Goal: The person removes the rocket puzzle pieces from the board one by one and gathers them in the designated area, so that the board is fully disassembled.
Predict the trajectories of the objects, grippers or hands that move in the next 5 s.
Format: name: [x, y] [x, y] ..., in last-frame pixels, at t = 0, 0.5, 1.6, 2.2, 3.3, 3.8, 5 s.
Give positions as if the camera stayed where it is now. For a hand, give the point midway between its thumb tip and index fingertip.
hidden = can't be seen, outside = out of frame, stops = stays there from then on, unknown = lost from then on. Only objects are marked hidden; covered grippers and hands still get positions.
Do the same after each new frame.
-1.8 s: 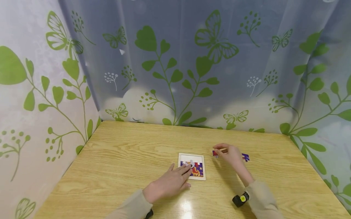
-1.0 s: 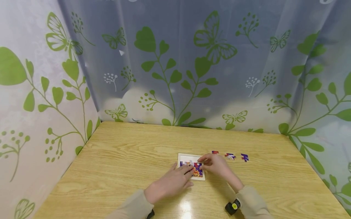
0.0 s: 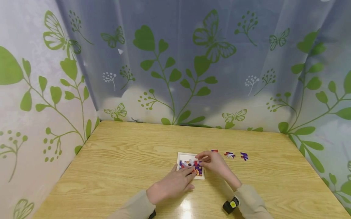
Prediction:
red and purple puzzle piece: [197, 164] [198, 164] [203, 159] [222, 158] [247, 166] stops
right hand: [197, 158] [197, 160] [202, 154] [220, 154] [245, 161] [244, 154] [212, 147]

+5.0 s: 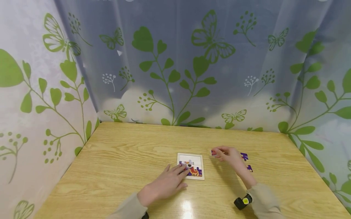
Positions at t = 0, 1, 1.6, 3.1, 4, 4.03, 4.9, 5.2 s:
white puzzle piece with rocket window: [190, 165] [190, 165] [190, 164] [208, 154] [229, 159] [229, 159] [233, 166] [232, 166]
right hand: [212, 147] [191, 153] [190, 154] [205, 147] [225, 152] [226, 153] [229, 157] [228, 150]

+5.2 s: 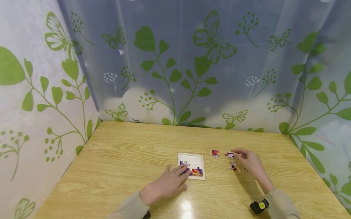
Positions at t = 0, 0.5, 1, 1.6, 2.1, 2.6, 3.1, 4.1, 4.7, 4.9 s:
purple and white puzzle piece: [183, 162] [183, 162] [183, 162] [183, 162] [183, 162] [183, 163] [185, 163] [192, 156] [204, 155] [209, 155]
right hand: [229, 150] [219, 147] [204, 148] [189, 152] [186, 155] [185, 155] [184, 158] [191, 150] [203, 150] [207, 150]

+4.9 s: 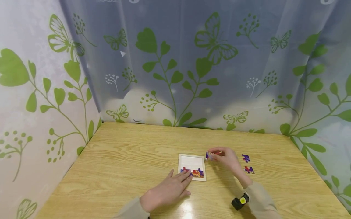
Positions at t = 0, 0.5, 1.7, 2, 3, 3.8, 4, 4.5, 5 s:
purple and white puzzle piece: [210, 156] [215, 160] [218, 167] stops
purple puzzle piece with orange flame: [200, 174] [200, 174] [200, 174] [200, 174] [200, 174] [199, 173] [199, 173] [200, 172] [210, 165]
right hand: [208, 151] [214, 155] [218, 155] [217, 154] [201, 159] [198, 163] [198, 164] [199, 164] [208, 158]

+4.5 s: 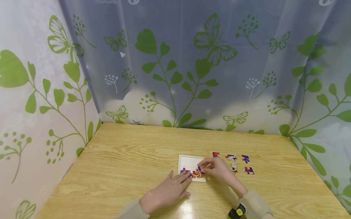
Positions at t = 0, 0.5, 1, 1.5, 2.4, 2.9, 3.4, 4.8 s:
purple puzzle piece with orange flame: [200, 173] [210, 166] [223, 166] [237, 168] [252, 181] stops
right hand: [199, 165] [207, 159] [220, 159] [235, 160] [249, 174] [248, 172] [243, 163] [203, 158]

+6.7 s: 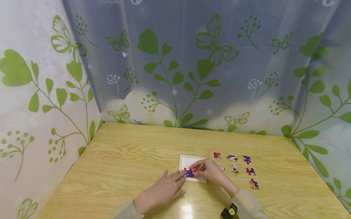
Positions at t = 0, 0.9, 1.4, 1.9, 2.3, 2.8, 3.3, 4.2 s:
purple puzzle piece with red-orange tab: [191, 173] [207, 163] [220, 163] [231, 166] [235, 174] [237, 181] stops
right hand: [192, 168] [205, 158] [217, 157] [228, 160] [232, 168] [234, 175] [234, 168] [216, 155]

